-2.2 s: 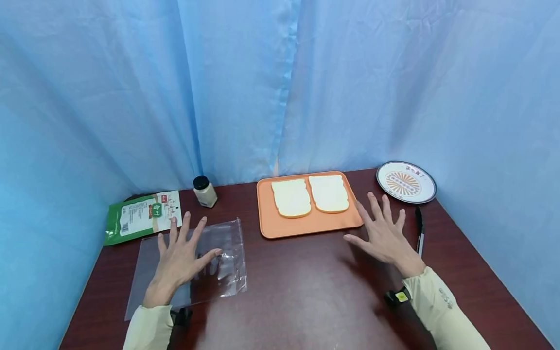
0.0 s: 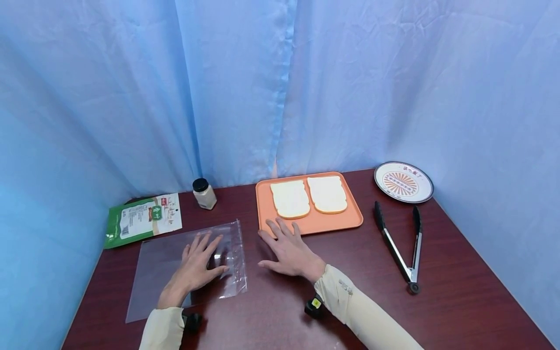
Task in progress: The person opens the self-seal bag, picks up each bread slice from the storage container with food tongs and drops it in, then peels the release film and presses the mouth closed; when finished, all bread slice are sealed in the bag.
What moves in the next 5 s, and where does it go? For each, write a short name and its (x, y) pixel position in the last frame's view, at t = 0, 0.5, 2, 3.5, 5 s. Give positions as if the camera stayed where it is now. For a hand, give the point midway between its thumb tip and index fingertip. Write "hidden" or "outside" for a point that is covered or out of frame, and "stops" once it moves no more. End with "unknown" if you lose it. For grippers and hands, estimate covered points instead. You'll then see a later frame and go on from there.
right hand: (264, 245) (251, 255) (241, 256) stops

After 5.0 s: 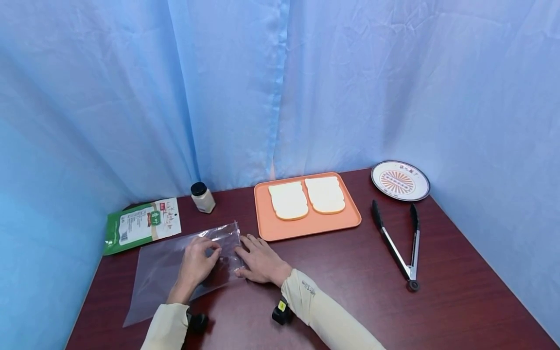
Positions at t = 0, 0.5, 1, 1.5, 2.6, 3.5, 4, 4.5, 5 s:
right hand: (241, 258) (240, 254) (255, 241) (294, 229) (383, 224) (404, 230) (406, 235) (406, 237) (407, 232)

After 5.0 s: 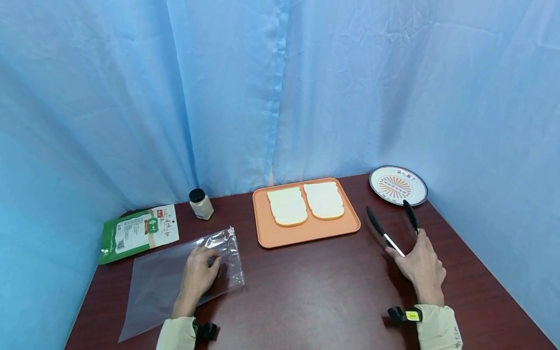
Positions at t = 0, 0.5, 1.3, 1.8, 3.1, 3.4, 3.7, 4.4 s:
black-tipped metal food tongs: (405, 244) (409, 241) (388, 235) (364, 239) (346, 237) (350, 237) (354, 237) (364, 241)
right hand: (407, 237) (410, 232) (385, 225) (362, 227) (346, 232) (350, 230) (353, 230) (362, 233)

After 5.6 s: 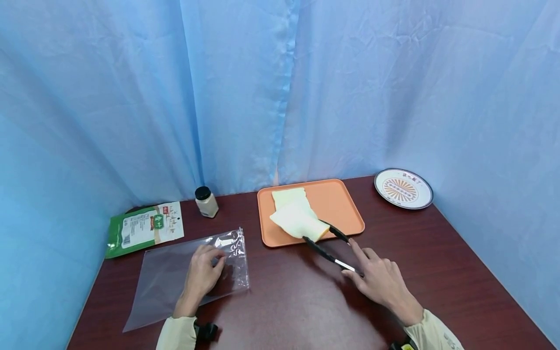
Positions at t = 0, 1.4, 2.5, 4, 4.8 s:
black-tipped metal food tongs: (350, 260) (312, 277) (300, 277) (286, 270) (286, 267)
white bread slice: (299, 222) (258, 257) (244, 267) (233, 268) (233, 266)
right hand: (350, 255) (318, 276) (305, 277) (290, 269) (291, 266)

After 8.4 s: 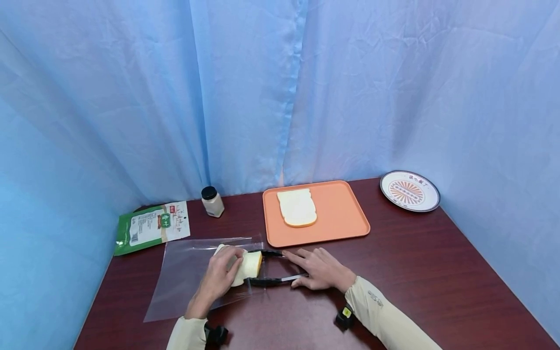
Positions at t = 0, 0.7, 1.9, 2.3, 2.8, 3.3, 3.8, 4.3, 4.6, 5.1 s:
black-tipped metal food tongs: (285, 266) (281, 268) (271, 268) (268, 267) stops
white bread slice: (234, 265) (228, 267) (218, 271) (215, 271) (212, 270) (211, 269) (211, 270) (211, 270) (210, 273) (210, 275)
right hand: (291, 267) (287, 267) (276, 266) (274, 266) (271, 264) (270, 264) (270, 265) stops

